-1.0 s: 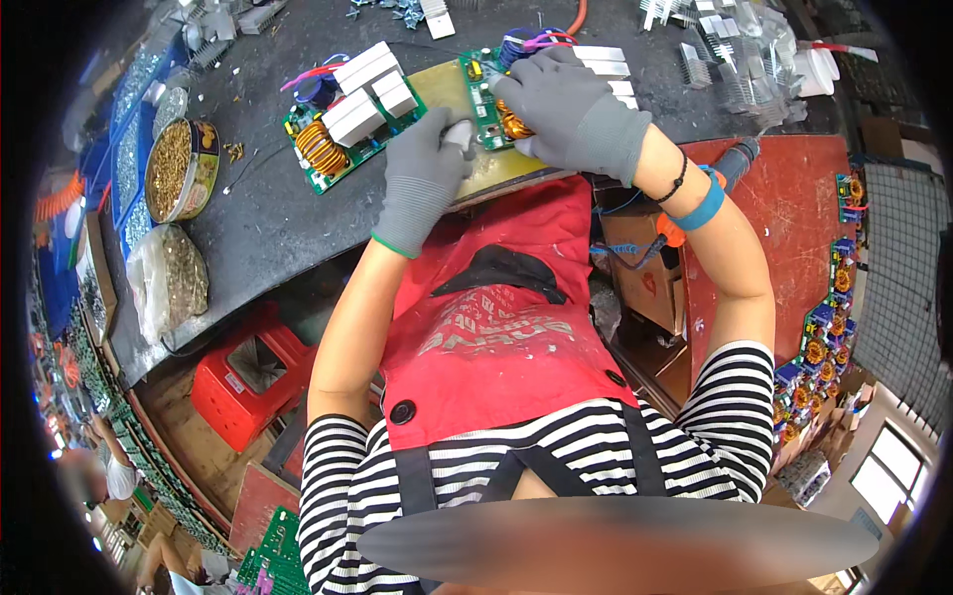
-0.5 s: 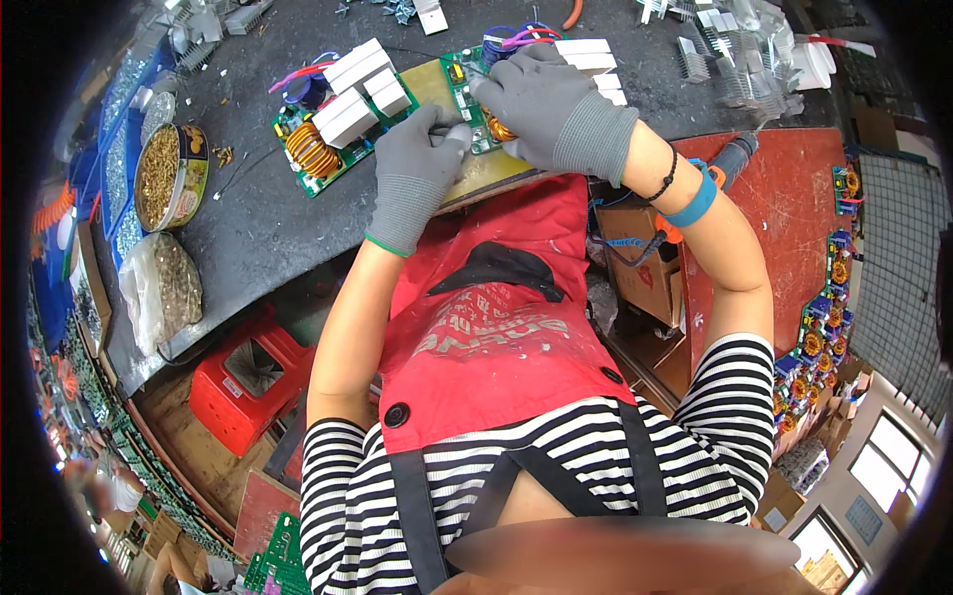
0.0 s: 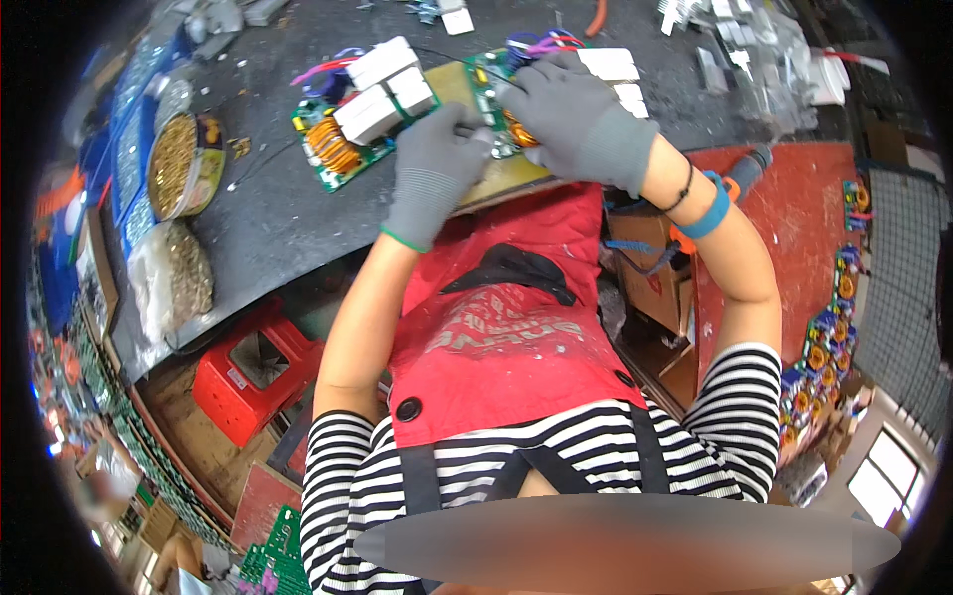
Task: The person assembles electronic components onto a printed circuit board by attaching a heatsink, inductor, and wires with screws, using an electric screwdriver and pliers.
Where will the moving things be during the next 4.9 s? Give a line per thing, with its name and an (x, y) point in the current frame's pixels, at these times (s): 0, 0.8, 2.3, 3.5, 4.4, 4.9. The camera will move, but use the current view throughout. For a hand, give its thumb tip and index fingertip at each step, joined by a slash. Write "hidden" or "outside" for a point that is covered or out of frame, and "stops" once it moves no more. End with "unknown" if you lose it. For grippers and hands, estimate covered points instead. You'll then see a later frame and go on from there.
black cable with pink sleeves and ring terminal: hidden hidden (250, 39) (235, 232) (281, 193) (281, 193)
black cable with pink sleeves and ring terminal: hidden hidden (234, 45) (425, 159) (407, 165) (410, 167)
left hand: (484, 134)/(478, 134) (235, 55)/(239, 79) (221, 108)/(261, 105) (234, 273)/(229, 252) (204, 242)/(176, 228) (170, 257)/(160, 234)
right hand: (534, 135)/(512, 103) (526, 291)/(519, 239) (495, 265)/(495, 230) (465, 148)/(446, 159) (496, 159)/(483, 127) outside

